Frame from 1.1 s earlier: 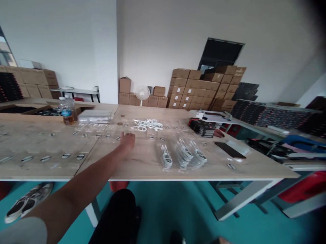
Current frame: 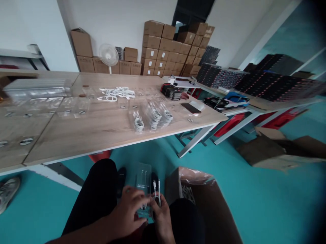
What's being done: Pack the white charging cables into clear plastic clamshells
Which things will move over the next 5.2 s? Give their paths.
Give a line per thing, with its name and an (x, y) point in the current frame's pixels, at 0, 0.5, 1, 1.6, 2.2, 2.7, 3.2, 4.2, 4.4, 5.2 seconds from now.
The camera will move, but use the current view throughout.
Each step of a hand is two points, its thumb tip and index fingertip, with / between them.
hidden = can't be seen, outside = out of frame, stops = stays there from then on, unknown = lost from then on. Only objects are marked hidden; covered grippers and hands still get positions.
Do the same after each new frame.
coiled white charging cable: (157, 197) (153, 198) (140, 209) (134, 206) (138, 203) (137, 205) (134, 202) (132, 198) (131, 200) (131, 208)
clear plastic clamshell: (144, 188) (137, 191) (138, 198) (131, 196) (136, 196) (137, 198) (132, 197) (131, 193) (131, 195) (133, 203)
left hand: (146, 214)/(148, 199) (137, 187)/(135, 181) (141, 188)/(140, 187) (135, 181)/(132, 184) (140, 186)/(139, 181) (142, 187)/(140, 188) (137, 181)/(135, 183) (132, 175)/(130, 177) (135, 177)/(135, 179) (140, 185)/(138, 189)
right hand: (150, 197)/(152, 196) (150, 192)/(151, 195) (137, 194)/(137, 204) (136, 196)/(135, 196) (143, 193)/(141, 195) (142, 197)/(140, 202) (138, 198)/(136, 199) (134, 203)/(135, 207) unknown

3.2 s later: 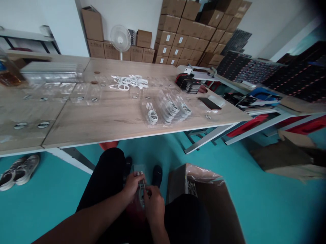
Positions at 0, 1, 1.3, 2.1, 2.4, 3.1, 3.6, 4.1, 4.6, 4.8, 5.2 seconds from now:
coiled white charging cable: (142, 192) (140, 188) (140, 190) (139, 198) (140, 194) (142, 187) (146, 183) (148, 194) (147, 199) stops
clear plastic clamshell: (141, 188) (139, 184) (140, 186) (141, 193) (140, 188) (143, 183) (147, 178) (151, 189) (150, 194) stops
left hand: (146, 174)/(143, 176) (141, 168)/(139, 168) (144, 170)/(143, 172) (149, 178)/(146, 182) (146, 173)/(144, 174) (145, 175)/(145, 168) (147, 180)/(145, 161) (155, 189)/(157, 181) (152, 185)/(150, 171) (151, 185)/(147, 171) (150, 187)/(148, 170)
right hand: (146, 190)/(144, 191) (142, 194)/(142, 197) unknown

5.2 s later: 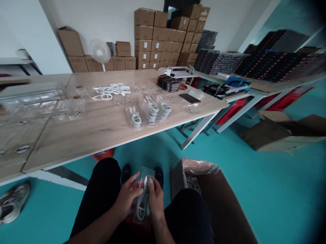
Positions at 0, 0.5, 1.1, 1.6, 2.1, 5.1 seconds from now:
coiled white charging cable: (143, 201) (144, 198) (142, 203) (139, 207) (144, 200) (136, 115)
clear plastic clamshell: (144, 195) (145, 192) (144, 198) (141, 201) (145, 194) (136, 114)
left hand: (143, 189)/(141, 173) (143, 186)/(139, 166) (145, 192)/(143, 178) (147, 182)/(143, 177) (144, 196)/(142, 174) (113, 102)/(111, 96)
right hand: (151, 178)/(149, 175) (158, 180)/(152, 177) (155, 183)/(153, 176) (149, 185)/(151, 180) (154, 183)/(157, 178) unknown

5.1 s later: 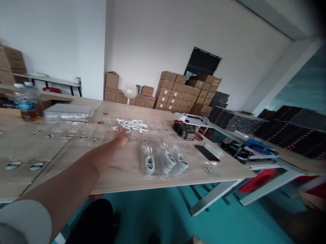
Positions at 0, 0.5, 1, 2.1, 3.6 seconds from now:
coiled white charging cable: (123, 130) (124, 139) outside outside outside
left hand: (128, 136)/(128, 130) (129, 139)/(126, 137) (128, 241)/(133, 236) outside outside

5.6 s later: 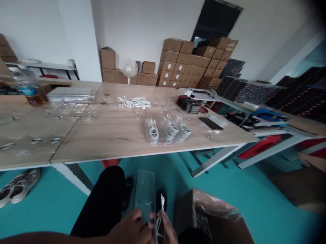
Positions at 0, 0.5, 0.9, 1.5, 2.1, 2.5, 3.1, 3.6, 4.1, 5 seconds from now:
coiled white charging cable: (161, 218) (160, 215) (158, 216) (150, 225) (145, 229) (142, 226) (143, 218) (146, 225) (142, 227) (137, 215)
clear plastic clamshell: (144, 197) (144, 205) (148, 211) (145, 215) (144, 217) (140, 216) (141, 213) (143, 216) (142, 220) (135, 209)
left hand: (154, 235)/(146, 239) (151, 242)/outside (149, 199)/(147, 189) (149, 206)/(147, 203) (148, 202)/(146, 204) (144, 198)/(141, 204) (144, 195)/(141, 201) (146, 200)/(146, 199) (149, 206)/(147, 207) (138, 190)/(136, 193)
right hand: (164, 215)/(158, 213) (152, 217)/(156, 218) (151, 215)/(155, 217) (149, 214)/(147, 221) (147, 210)/(143, 220) (143, 209)/(140, 219) (146, 210)/(144, 212) (152, 213)/(148, 217) (150, 219)/(145, 220) (137, 224)/(139, 226)

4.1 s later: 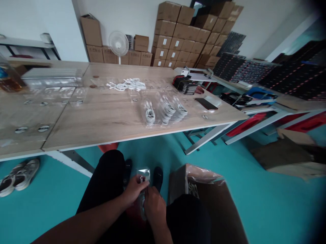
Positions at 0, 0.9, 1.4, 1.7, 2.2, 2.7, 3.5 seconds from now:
coiled white charging cable: (143, 197) (138, 188) (138, 189) (136, 189) (136, 197) (136, 197) (142, 189)
clear plastic clamshell: (143, 192) (136, 184) (136, 183) (135, 184) (137, 192) (136, 191) (143, 185)
left hand: (149, 181)/(147, 181) (138, 169)/(136, 171) (138, 168)/(136, 170) (138, 169)/(135, 171) (144, 178)/(141, 180) (142, 175)/(139, 178) (144, 188)/(147, 173)
right hand: (149, 190)/(145, 191) (139, 195)/(140, 196) (140, 193)/(138, 198) (138, 192)/(137, 199) (140, 187)/(139, 189) (138, 191)/(138, 186) (146, 187)/(146, 180)

